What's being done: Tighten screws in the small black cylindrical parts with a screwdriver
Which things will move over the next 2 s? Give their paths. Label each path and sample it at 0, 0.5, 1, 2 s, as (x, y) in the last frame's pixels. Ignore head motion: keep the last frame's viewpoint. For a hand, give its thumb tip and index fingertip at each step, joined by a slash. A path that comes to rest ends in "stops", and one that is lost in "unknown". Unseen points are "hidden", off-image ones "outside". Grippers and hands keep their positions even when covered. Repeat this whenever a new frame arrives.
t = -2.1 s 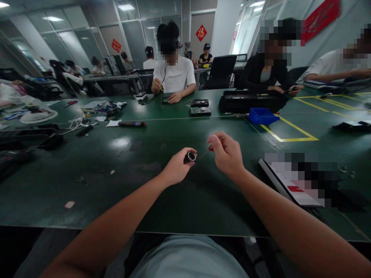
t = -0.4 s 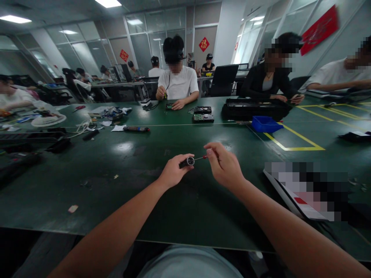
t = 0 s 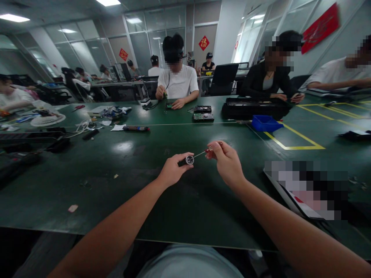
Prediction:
small black cylindrical part with silver rim: (188, 161) (188, 161) (188, 162) (176, 160)
left hand: (192, 166)/(194, 154) (192, 166)/(195, 155) (192, 167)/(194, 157) (181, 163)/(181, 158)
right hand: (212, 142)/(208, 147) (216, 142)/(211, 146) (208, 150)/(206, 152) (202, 154)/(200, 156)

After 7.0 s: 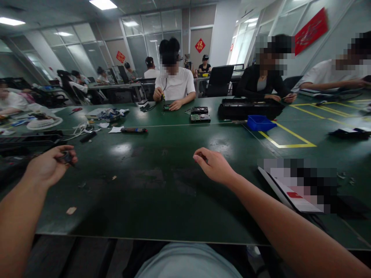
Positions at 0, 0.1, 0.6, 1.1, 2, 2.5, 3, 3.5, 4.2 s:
small black cylindrical part with silver rim: hidden (88, 155) (183, 160) (188, 163) (183, 159) stops
small red-handled screwdriver: hidden hidden hidden (206, 153) (201, 152) (197, 155) (199, 154) (199, 152) (202, 151)
right hand: (195, 156)/(194, 158) (195, 156)/(194, 157) (196, 155)/(198, 159) (211, 145)/(207, 148) (206, 145)/(204, 147) (198, 151)/(205, 157) (201, 154)/(198, 154) (204, 147)/(202, 147) (209, 143)/(206, 145)

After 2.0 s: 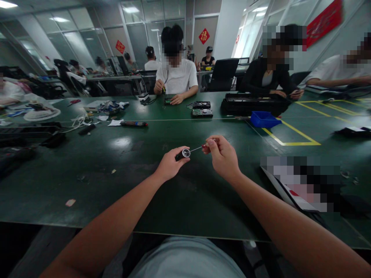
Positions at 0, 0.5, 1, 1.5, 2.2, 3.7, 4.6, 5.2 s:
right hand: (209, 140)/(206, 142) (201, 146)/(208, 152) (203, 149)/(200, 149) (206, 142)/(204, 141) (212, 138)/(208, 140) (207, 142)/(204, 147) (206, 142)/(204, 140) (211, 137)/(208, 142)

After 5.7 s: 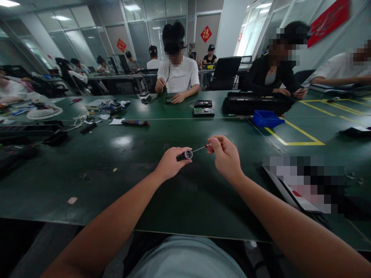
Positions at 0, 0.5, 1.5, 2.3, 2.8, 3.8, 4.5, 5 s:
right hand: (213, 138)/(208, 142) (204, 142)/(207, 150) (206, 140)/(202, 142) (207, 140)/(202, 146) (206, 140)/(203, 141) (207, 139)/(204, 142) (212, 138)/(208, 140) (204, 146)/(201, 145)

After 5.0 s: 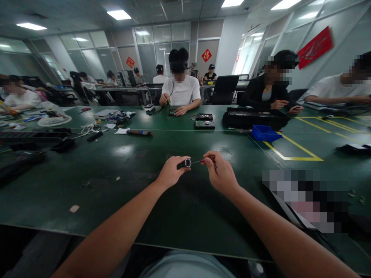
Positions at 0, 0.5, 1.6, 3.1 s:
small black cylindrical part with silver rim: (185, 164) (186, 164) (186, 166) (189, 170)
left hand: (189, 168)/(191, 158) (191, 170)/(192, 159) (189, 171)/(191, 161) (193, 172)/(192, 169)
right hand: (205, 159)/(203, 157) (207, 157)/(205, 157) (207, 157)/(206, 158) (200, 160)/(206, 170)

